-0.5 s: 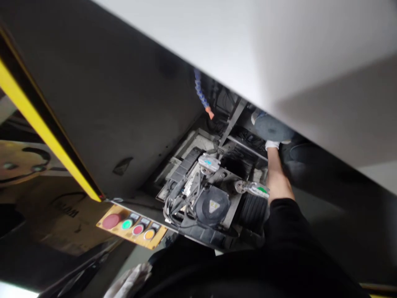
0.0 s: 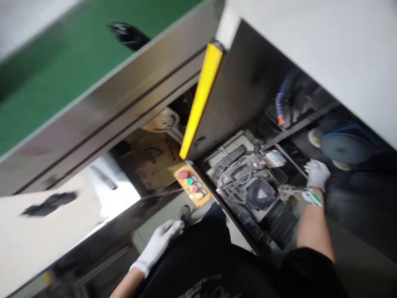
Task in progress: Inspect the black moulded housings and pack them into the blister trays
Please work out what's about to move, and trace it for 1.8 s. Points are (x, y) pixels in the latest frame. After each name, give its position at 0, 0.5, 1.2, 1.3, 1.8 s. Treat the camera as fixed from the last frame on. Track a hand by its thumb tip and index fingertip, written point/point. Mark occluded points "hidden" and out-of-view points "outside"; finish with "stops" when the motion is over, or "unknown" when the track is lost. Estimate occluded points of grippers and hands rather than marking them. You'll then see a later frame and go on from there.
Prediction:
left hand: (185, 224)/(182, 230) (90, 260)/(111, 262) unknown
right hand: (314, 159)/(309, 158) outside/(181, 283) unknown

